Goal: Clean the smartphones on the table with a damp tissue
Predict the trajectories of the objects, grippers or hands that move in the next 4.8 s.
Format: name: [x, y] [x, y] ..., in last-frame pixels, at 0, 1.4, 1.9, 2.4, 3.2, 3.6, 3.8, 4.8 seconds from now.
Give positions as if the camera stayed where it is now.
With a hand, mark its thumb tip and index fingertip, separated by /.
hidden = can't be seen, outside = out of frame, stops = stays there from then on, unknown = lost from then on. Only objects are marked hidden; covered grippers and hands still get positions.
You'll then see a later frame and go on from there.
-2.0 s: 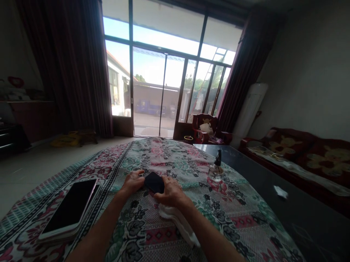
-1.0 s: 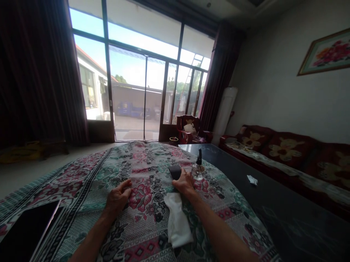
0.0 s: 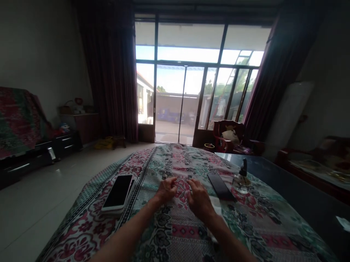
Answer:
white smartphone: [119, 192] [120, 192] [142, 193] [184, 200] stops
white damp tissue: [217, 213] [217, 213] [217, 213] [217, 213] [217, 213] [213, 224] [212, 222] [196, 200]
right hand: [192, 193]/[186, 181] [128, 174]/[128, 172] [153, 176]/[152, 172] [192, 184]/[188, 180] [206, 207]/[202, 203] [209, 206]/[202, 202] [208, 201]/[201, 196] [189, 192]/[182, 192]

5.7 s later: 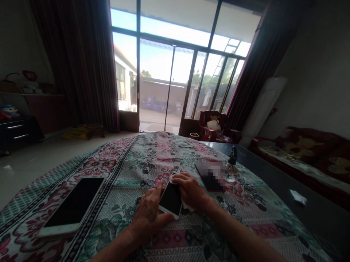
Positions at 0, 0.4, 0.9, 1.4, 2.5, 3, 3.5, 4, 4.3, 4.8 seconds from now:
white smartphone: [172, 198] [172, 190] [175, 189] [171, 191] [172, 191] [175, 190] [172, 192] [173, 190] stops
white damp tissue: [184, 199] [185, 192] [174, 191] [189, 206] [190, 194] [177, 194] [190, 183] [183, 190] [181, 189] [176, 196]
left hand: [169, 213]/[165, 182] [165, 207]/[161, 179] [168, 205]/[163, 177] [166, 207]/[162, 180] [166, 207]/[159, 178] [167, 206]/[159, 178] [166, 207]/[159, 179] [165, 206]/[158, 178] [165, 206]/[155, 178] [165, 205]/[154, 177]
right hand: [180, 186]/[169, 183] [180, 191]/[171, 185] [171, 204]/[162, 196] [180, 190]/[170, 183] [183, 185]/[176, 177] [172, 203]/[162, 200] [180, 190]/[173, 183] [173, 201]/[165, 196] [169, 203]/[159, 197] [168, 202]/[158, 204]

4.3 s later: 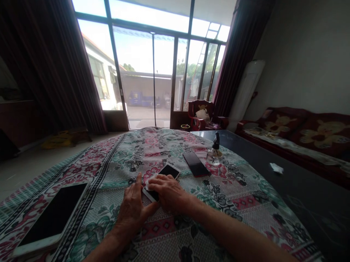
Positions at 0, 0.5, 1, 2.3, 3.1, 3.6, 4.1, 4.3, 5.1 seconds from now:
white damp tissue: [152, 182] [148, 189] [149, 190] [165, 178] [193, 179] [182, 179] [186, 184] [191, 179] [192, 177]
right hand: [157, 195]/[148, 191] [156, 195]/[146, 198] [158, 196]/[148, 199] [170, 185]/[161, 185] [173, 175]/[167, 171] [162, 180]/[157, 176] [162, 185]/[157, 183] [169, 176]/[163, 174] [172, 174]/[164, 172]

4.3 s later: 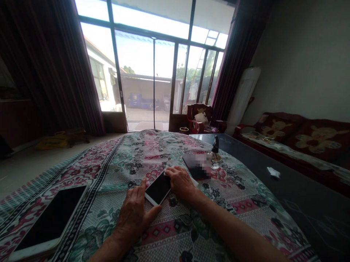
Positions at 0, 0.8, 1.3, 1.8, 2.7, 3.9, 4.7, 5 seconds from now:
white damp tissue: [191, 182] [192, 180] [201, 188] [196, 186] [187, 186] [177, 190] [180, 185] [179, 189]
right hand: [169, 178]/[163, 176] [172, 177]/[164, 175] [181, 187]/[172, 183] [174, 185]/[166, 182] [164, 187]/[157, 182] [151, 198]/[145, 191] [163, 188]/[155, 182] [155, 197]/[148, 195]

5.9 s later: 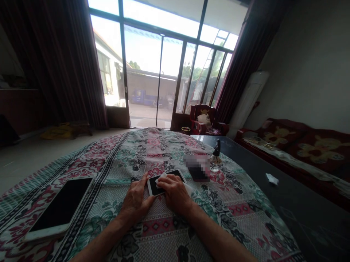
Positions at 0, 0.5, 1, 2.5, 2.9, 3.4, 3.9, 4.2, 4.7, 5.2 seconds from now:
white damp tissue: [183, 188] [186, 190] [184, 190] [199, 199] [185, 200] [200, 199] [194, 194] [189, 195] [188, 191] [198, 192]
right hand: [164, 190]/[156, 188] [166, 188]/[158, 186] [164, 191]/[157, 192] [177, 191]/[170, 187] [159, 203]/[155, 193] [175, 194]/[169, 186] [170, 187]/[166, 180] [163, 193]/[160, 182] [165, 186]/[161, 180] [177, 182]/[171, 177]

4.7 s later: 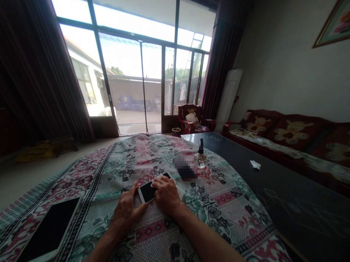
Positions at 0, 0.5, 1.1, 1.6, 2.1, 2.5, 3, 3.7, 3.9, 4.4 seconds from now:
white damp tissue: [177, 191] [186, 190] [188, 190] [182, 196] [176, 190] [175, 198] [167, 194] [169, 191] [171, 196] [170, 188]
right hand: [156, 191]/[151, 186] [167, 185]/[161, 180] [168, 189]/[161, 182] [165, 198]/[156, 192] [155, 193]/[148, 186] [154, 205]/[146, 198] [145, 203]/[138, 196] [146, 198]/[140, 191] [150, 205]/[142, 198] [149, 197]/[141, 189]

